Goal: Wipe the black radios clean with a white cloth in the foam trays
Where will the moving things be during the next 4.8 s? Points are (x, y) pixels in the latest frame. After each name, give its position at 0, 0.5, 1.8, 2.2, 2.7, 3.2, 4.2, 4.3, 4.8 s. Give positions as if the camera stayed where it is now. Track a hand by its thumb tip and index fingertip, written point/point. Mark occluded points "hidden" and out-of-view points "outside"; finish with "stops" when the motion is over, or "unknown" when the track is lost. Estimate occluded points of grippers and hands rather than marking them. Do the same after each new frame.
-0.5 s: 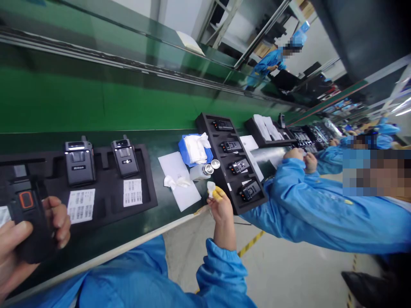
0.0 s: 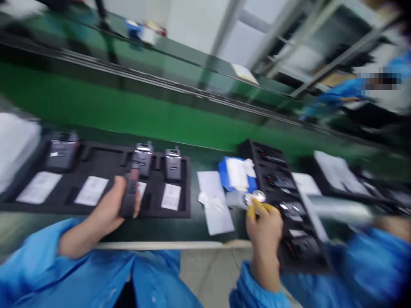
small white wiping cloth: (252, 200) (212, 201) (115, 223) (115, 222) (118, 214) (108, 226) (132, 213) (132, 212) (135, 210)
left hand: (125, 172)/(139, 190) (119, 178)/(136, 199) (113, 180)/(138, 185) (114, 182)/(139, 189) (117, 182)/(139, 195) (113, 178)/(135, 193) (118, 182)/(125, 188) (119, 182)/(127, 189) (123, 182)/(130, 186)
right hand: (252, 209)/(251, 202) (209, 214)/(211, 192) (141, 230)/(125, 231) (140, 232)/(125, 231) (145, 227)/(127, 224) (142, 230)/(120, 223) (130, 207)/(134, 205) (129, 207)/(135, 205) (132, 206)/(138, 204)

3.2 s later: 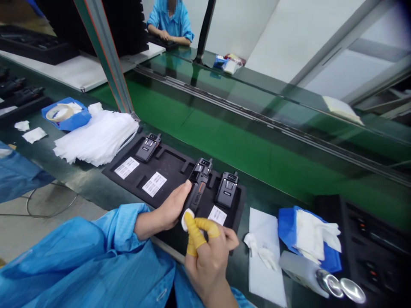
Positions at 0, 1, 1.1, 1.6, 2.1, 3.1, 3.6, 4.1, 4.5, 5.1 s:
black radio with orange side button: (196, 195) (193, 196) (194, 195) (196, 193) (198, 197) (199, 196) (199, 199) (199, 199) (200, 197) (199, 204)
small white wiping cloth: (187, 220) (207, 218) (207, 218) (208, 218) (207, 221) (208, 220) (207, 222) (207, 220) (207, 219) (207, 217)
left hand: (192, 179)/(201, 199) (194, 184)/(193, 191) (195, 184)/(194, 191) (197, 185)/(196, 190) (201, 188)/(200, 192) (201, 188)/(200, 193) (202, 192)/(199, 195) (202, 190)/(200, 195) (198, 183)/(199, 197) (199, 182)/(207, 207)
right hand: (203, 237)/(190, 221) (197, 210)/(196, 209) (196, 210)/(197, 209) (198, 210)/(199, 210) (200, 211)/(203, 214) (201, 213)/(206, 214) (200, 217)/(205, 218) (199, 217)/(205, 216) (201, 214)/(203, 212) (208, 203)/(211, 191)

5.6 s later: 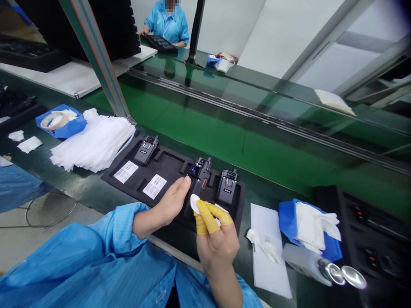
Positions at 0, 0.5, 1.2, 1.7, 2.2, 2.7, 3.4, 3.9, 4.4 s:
small white wiping cloth: (195, 203) (191, 204) (192, 207) (190, 215) (195, 208) (190, 215) (200, 228) (340, 265) (252, 220)
left hand: (190, 176)/(199, 184) (190, 176)/(200, 186) (192, 177)/(195, 191) (194, 177)/(198, 191) (196, 179)/(201, 192) (196, 178)/(202, 191) (194, 169)/(203, 180) unknown
right hand: (204, 216)/(199, 204) (206, 222)/(193, 211) (206, 224)/(194, 211) (208, 226)/(193, 214) (209, 227)/(196, 212) (208, 229)/(194, 210) (215, 237)/(203, 223) (352, 277)/(342, 274) (262, 237)/(256, 227)

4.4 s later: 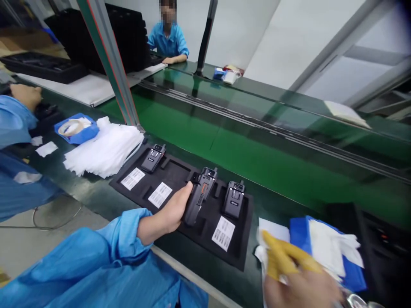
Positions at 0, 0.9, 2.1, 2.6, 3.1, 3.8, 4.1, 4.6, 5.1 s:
black radio with orange side button: (198, 198) (194, 198) (194, 199) (193, 200) (196, 197) (195, 199) (196, 200) (195, 201) (188, 196)
small white wiping cloth: (262, 237) (189, 212) (191, 211) (185, 221) (191, 225) (204, 219) (215, 211) (193, 213) (190, 218)
left hand: (193, 182)/(204, 192) (190, 181)/(203, 192) (192, 182)/(203, 194) (191, 183)/(202, 194) (193, 181)/(205, 191) (193, 178)/(201, 201) (194, 180)/(198, 206) (195, 182)/(206, 194) (189, 177)/(200, 188)
right hand: (273, 257)/(267, 245) (208, 230)/(190, 219) (209, 227)/(190, 215) (205, 228)/(185, 215) (207, 239)/(190, 225) (211, 227)/(201, 214) (220, 208)/(224, 195) (206, 226)/(192, 213) (205, 233)/(192, 220)

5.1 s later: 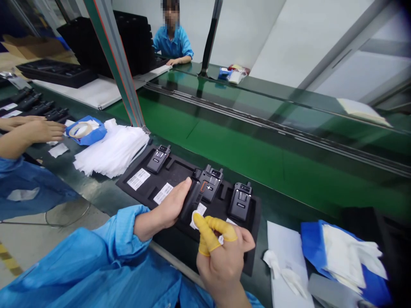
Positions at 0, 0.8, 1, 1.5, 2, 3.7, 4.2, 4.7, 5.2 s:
small white wiping cloth: (195, 219) (197, 213) (193, 219) (193, 219) (197, 213) (197, 222) (196, 210) (195, 211) (194, 213)
left hand: (195, 178)/(205, 189) (198, 182)/(210, 193) (199, 182)/(211, 193) (198, 183)/(209, 193) (198, 183)/(210, 195) (190, 174)/(202, 185) (187, 178)/(194, 178) (187, 179)/(193, 178) (190, 178)/(199, 185)
right hand: (211, 234)/(197, 221) (216, 232)/(197, 219) (212, 231)/(195, 219) (214, 230)/(194, 218) (216, 228)/(197, 218) (209, 237)/(199, 225) (207, 227)/(196, 213) (207, 228)/(195, 220) (207, 231)/(195, 220)

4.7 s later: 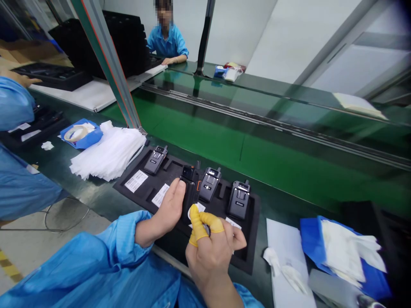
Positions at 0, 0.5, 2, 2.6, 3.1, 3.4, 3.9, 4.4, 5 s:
black radio with orange side button: (189, 192) (191, 194) (189, 197) (191, 198) (193, 202) (193, 204) (195, 208) (198, 212) (212, 214)
small white wiping cloth: (192, 212) (191, 214) (185, 210) (181, 220) (179, 235) (179, 234) (209, 205) (218, 205) (218, 192)
left hand: (183, 180)/(190, 178) (186, 179)/(196, 185) (187, 178)/(202, 189) (188, 179)/(202, 192) unknown
right hand: (205, 230)/(192, 222) (204, 232)/(192, 221) (204, 223)/(186, 214) (200, 233)/(181, 222) (195, 248)/(177, 233) (195, 247)/(178, 232) (213, 208)/(224, 194) (229, 199)/(221, 198) (236, 201)/(221, 199)

